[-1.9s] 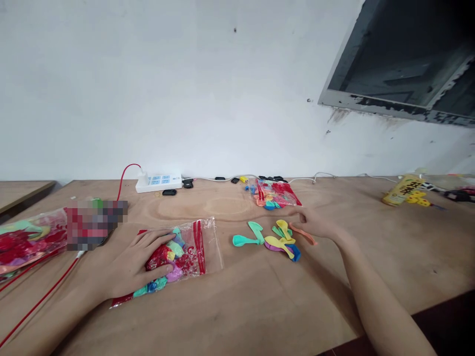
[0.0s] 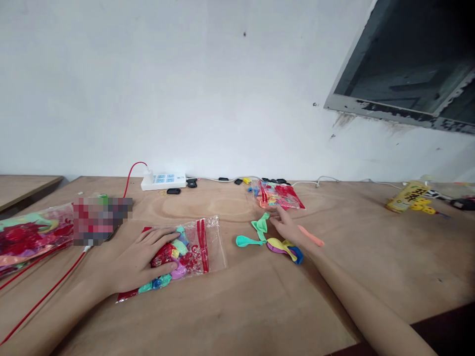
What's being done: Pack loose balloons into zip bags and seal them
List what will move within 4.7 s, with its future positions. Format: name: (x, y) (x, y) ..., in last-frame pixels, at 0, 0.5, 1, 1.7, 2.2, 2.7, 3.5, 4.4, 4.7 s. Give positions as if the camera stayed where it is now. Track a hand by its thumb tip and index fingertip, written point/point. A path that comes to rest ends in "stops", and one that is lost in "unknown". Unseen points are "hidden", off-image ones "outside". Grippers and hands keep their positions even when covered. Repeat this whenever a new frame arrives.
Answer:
pale green balloon: (260, 225) (260, 228) (259, 229) (241, 226) (180, 241) hidden hidden hidden hidden
yellow balloon: (286, 229) (286, 229) (286, 229) (286, 229) (286, 229) (286, 229) (287, 229) (221, 229) hidden
right hand: (268, 218)/(266, 211) (266, 227)/(257, 220) (262, 226)/(256, 222) (242, 225)/(240, 227) (192, 259)/(178, 252) (225, 248)/(208, 245) (284, 221)/(293, 229) (228, 234)/(221, 231) (179, 267)/(166, 271)

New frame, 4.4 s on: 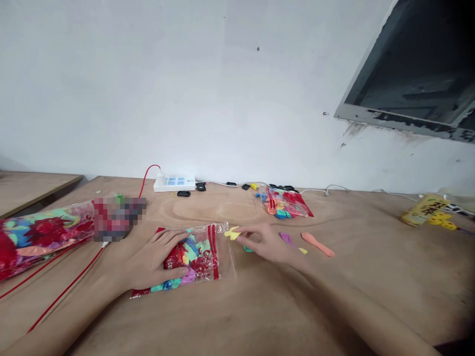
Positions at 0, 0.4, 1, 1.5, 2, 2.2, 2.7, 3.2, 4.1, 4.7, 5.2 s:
orange balloon: (317, 243) (317, 243) (317, 243) (322, 246) (296, 240) (281, 237) (276, 241) stops
purple balloon: (286, 238) (286, 238) (286, 238) (286, 238) (286, 238) (286, 238) (286, 238) (290, 243) (272, 238) (278, 224) (272, 233)
right hand: (238, 238)/(231, 235) (189, 268)/(177, 271) (240, 244)/(227, 238) (309, 240)/(316, 239) unknown

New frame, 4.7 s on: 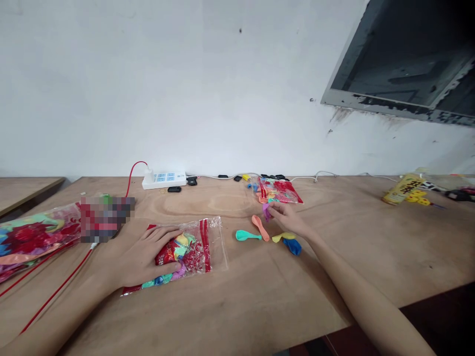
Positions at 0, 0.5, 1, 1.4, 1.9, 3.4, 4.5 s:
yellow balloon: (281, 236) (281, 236) (279, 237) (283, 232) (261, 215) (196, 269) hidden
purple balloon: (267, 212) (263, 221) (269, 226) (269, 226) (269, 226) hidden hidden
blue balloon: (292, 245) (292, 245) (292, 245) (292, 245) (292, 245) (292, 245) (258, 230)
right hand: (266, 207)/(267, 216) (262, 222)/(260, 222) (288, 242)/(284, 237) (284, 229)/(286, 235) (267, 213)/(266, 217) (180, 262)/(165, 253) (255, 226)/(258, 229)

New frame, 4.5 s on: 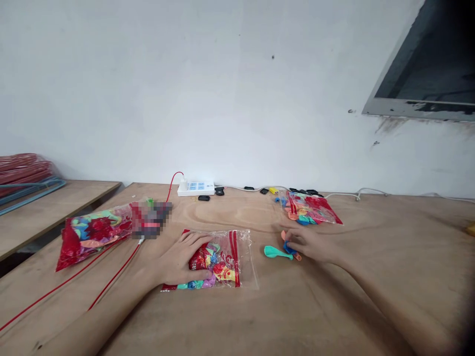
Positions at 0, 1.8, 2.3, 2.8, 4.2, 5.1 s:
red and clear zip bag of balloons: (214, 260) (214, 260) (212, 260) (210, 258) (237, 235) (232, 223)
left hand: (211, 277)/(217, 239) (211, 277)/(216, 238) (210, 277)/(216, 238) (208, 273)/(214, 234) (221, 216)/(214, 223) (213, 200)/(210, 205)
right hand: (286, 244)/(289, 248) (277, 254)/(275, 259) (227, 271)/(215, 266) (224, 269)/(211, 264) (260, 202)/(257, 202) (258, 200)/(254, 213)

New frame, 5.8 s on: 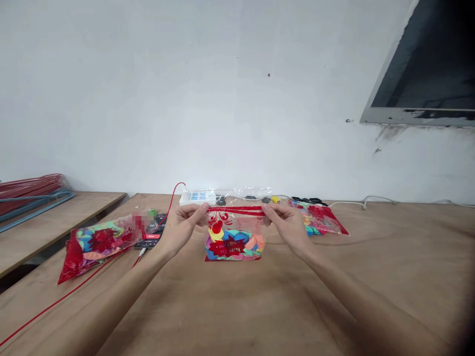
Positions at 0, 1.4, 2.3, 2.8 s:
red and clear zip bag of balloons: (235, 234) (239, 289) (238, 282) (239, 282)
left hand: (211, 205)/(210, 219) outside/(226, 354) (217, 286)/(200, 313) (212, 292)/(206, 298)
right hand: (262, 205)/(259, 214) outside/(269, 347) (267, 289)/(277, 317) (271, 296)/(278, 307)

